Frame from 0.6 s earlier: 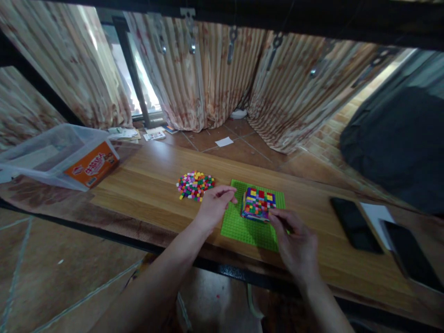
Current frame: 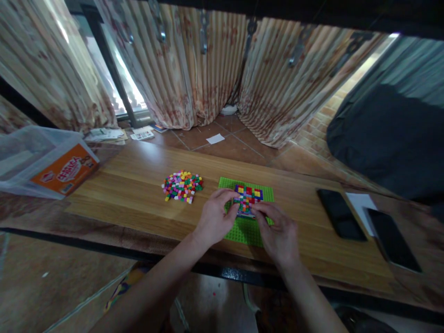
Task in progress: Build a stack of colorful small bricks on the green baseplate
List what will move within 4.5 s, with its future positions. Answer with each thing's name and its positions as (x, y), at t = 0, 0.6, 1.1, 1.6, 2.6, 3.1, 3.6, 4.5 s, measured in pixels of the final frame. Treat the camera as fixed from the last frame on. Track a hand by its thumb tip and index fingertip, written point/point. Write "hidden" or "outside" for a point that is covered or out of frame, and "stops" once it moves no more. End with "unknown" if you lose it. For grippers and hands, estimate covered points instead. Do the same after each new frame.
small light pink brick: (189, 201) (189, 201) (189, 201) (189, 201) (189, 201) (194, 197) (250, 208) (256, 205)
left hand: (236, 205)/(242, 199) (237, 205)/(244, 201) (238, 205)/(244, 202) (238, 205)/(244, 201) (186, 200)/(191, 199) (194, 200)/(197, 201) (240, 211)/(239, 199) (229, 202)/(231, 199)
right hand: (255, 210)/(249, 210) (255, 210)/(251, 209) (254, 209)/(250, 209) (254, 211)/(249, 211) (267, 203)/(264, 205) (267, 202)/(263, 204) (242, 211)/(240, 205) (253, 209)/(251, 208)

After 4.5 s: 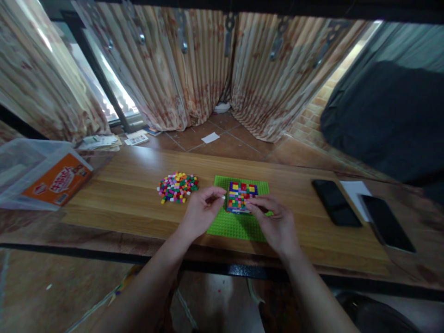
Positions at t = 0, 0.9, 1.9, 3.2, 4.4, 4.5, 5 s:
small white brick: (223, 198) (227, 200) (228, 202) (238, 207) (249, 205) (249, 206) hidden
left hand: (225, 200)/(226, 196) (226, 203)/(231, 201) (228, 204)/(233, 203) (242, 210)/(242, 198) (228, 202)/(232, 197) stops
right hand: (248, 205)/(246, 204) (247, 204)/(250, 202) (250, 201)/(251, 198) (240, 209)/(237, 209) (250, 203)/(255, 204) (249, 203)/(257, 203) (250, 203)/(259, 204)

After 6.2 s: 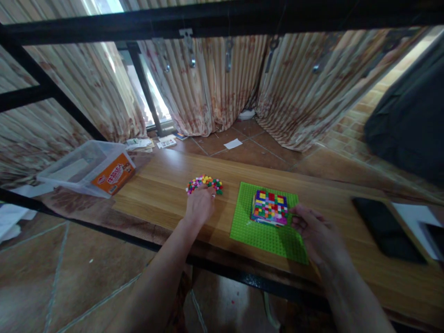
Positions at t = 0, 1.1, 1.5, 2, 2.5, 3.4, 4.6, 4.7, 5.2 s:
small pale brick: hidden (270, 212) (288, 212) (281, 215) (280, 216) hidden hidden hidden hidden
small magenta brick: hidden hidden hidden hidden hidden hidden hidden (224, 197) (259, 217)
left hand: (211, 195)/(215, 198) (269, 212)/(268, 213) (250, 200)/(249, 198) (253, 206)/(255, 206) (255, 208)/(257, 208) (211, 192)/(214, 191) (214, 201)/(219, 198) (222, 201)/(226, 198) (262, 222)/(263, 203)
right hand: (296, 207)/(295, 211) (276, 217)/(269, 210) (291, 215)/(288, 215) (282, 216)/(282, 217) (283, 216)/(282, 219) (296, 210)/(296, 213) (282, 210)/(282, 213) (282, 210)/(280, 213) (265, 221)/(258, 214)

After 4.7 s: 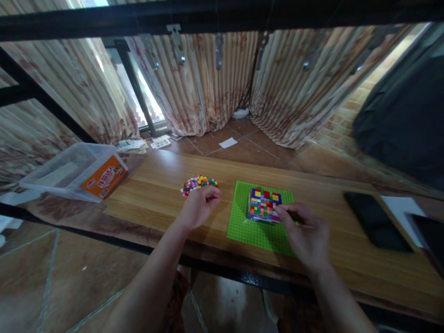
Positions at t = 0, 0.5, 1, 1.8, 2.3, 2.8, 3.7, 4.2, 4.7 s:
small magenta brick: (219, 197) (255, 215) (292, 209) (280, 215) (281, 215) hidden hidden hidden hidden
small yellow square brick: hidden (207, 204) (207, 204) (207, 204) (207, 204) (207, 204) (219, 200) (261, 212) (264, 211)
left hand: (218, 201)/(221, 197) (258, 220)/(258, 201) (247, 204)/(246, 198) (251, 207)/(252, 204) (251, 206)/(251, 206) (204, 201)/(205, 200) (219, 204)/(219, 202) (254, 219)/(252, 212) (261, 219)/(261, 213)
right hand: (277, 208)/(276, 211) (261, 220)/(253, 212) (291, 211)/(291, 211) (279, 213)/(283, 215) (281, 213)/(284, 215) (292, 207)/(295, 210) (286, 206)/(288, 209) (256, 216)/(250, 208) (261, 214)/(254, 211)

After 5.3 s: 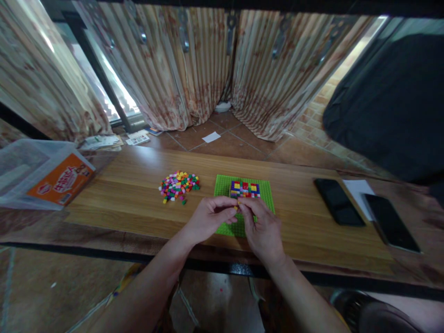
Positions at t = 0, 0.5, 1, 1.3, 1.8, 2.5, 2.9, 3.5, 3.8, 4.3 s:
small yellow square brick: (237, 207) (261, 198) (245, 200) (243, 200) hidden hidden hidden (233, 208) (236, 208) (233, 211)
left hand: (241, 212)/(241, 207) (233, 204)/(233, 200) (232, 204)/(233, 203) (233, 205)/(235, 203) (233, 205)/(235, 205) (232, 206)/(235, 204) (231, 199)/(231, 203) (239, 205)/(237, 213) (241, 207)/(240, 216) (242, 216)/(240, 212)
right hand: (243, 206)/(235, 203) (265, 200)/(260, 197) (250, 207)/(244, 199) (250, 206)/(244, 199) (255, 206)/(252, 198) (250, 207)/(246, 203) (256, 204)/(256, 199) (238, 214)/(233, 209) (238, 213)/(233, 207) (241, 217)/(233, 210)

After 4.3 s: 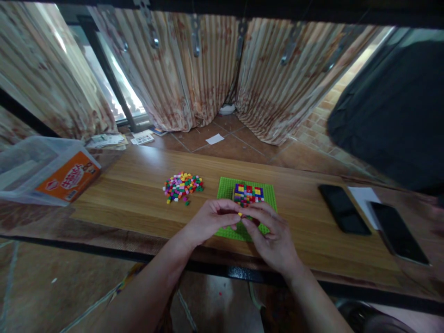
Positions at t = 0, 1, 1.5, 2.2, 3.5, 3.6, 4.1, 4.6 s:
small yellow square brick: (240, 215) (256, 210) hidden hidden hidden hidden hidden hidden
small dark green brick: (187, 203) (187, 203) (187, 203) (187, 203) (187, 203) (187, 203) (214, 200) (231, 209)
left hand: (247, 219)/(244, 216) (228, 203)/(229, 198) (236, 207)/(238, 203) (224, 202)/(227, 199) (203, 197)/(209, 198) (206, 199)/(211, 200) (212, 201)/(216, 205) (232, 212)/(232, 212)
right hand: (245, 220)/(238, 213) (259, 212)/(255, 211) (257, 209)/(255, 211) (258, 209)/(258, 209) (261, 209)/(259, 208) (260, 208)/(258, 209) (259, 209)/(258, 209) (241, 219)/(237, 211)

